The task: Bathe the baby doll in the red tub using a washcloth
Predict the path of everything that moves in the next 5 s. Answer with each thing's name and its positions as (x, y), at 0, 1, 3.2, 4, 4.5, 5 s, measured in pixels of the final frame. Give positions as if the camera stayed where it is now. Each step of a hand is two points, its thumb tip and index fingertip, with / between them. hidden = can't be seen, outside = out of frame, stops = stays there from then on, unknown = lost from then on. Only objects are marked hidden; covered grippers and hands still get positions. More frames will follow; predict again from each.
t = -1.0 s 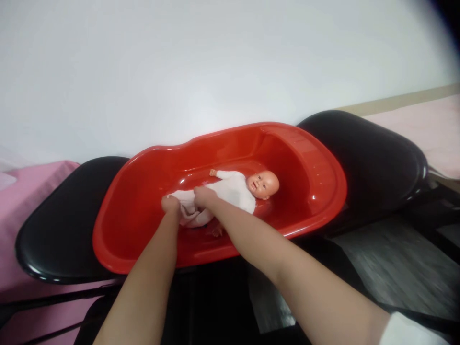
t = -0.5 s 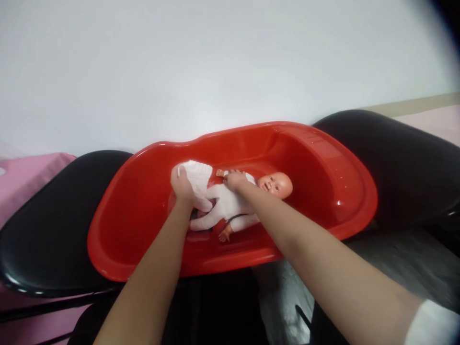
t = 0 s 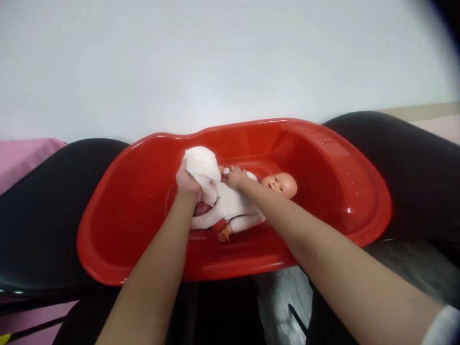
white washcloth: (203, 170) hidden hidden (204, 246) (256, 320) outside
right hand: (221, 177)/(223, 176) (229, 191)/(226, 187) (218, 191)/(221, 187) unknown

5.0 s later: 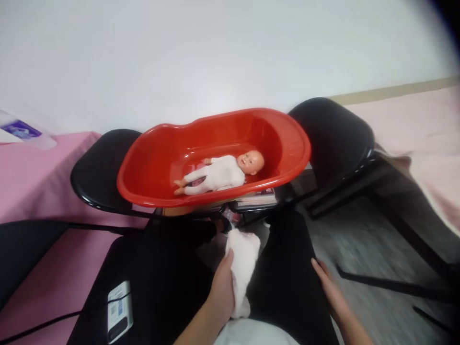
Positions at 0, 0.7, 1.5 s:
white washcloth: (242, 268) (238, 259) (223, 198)
left hand: (232, 248)/(241, 243) (200, 249)/(192, 240) (204, 177)/(205, 173)
right hand: (313, 256)/(309, 253) (253, 238)/(248, 232) (269, 169)/(270, 159)

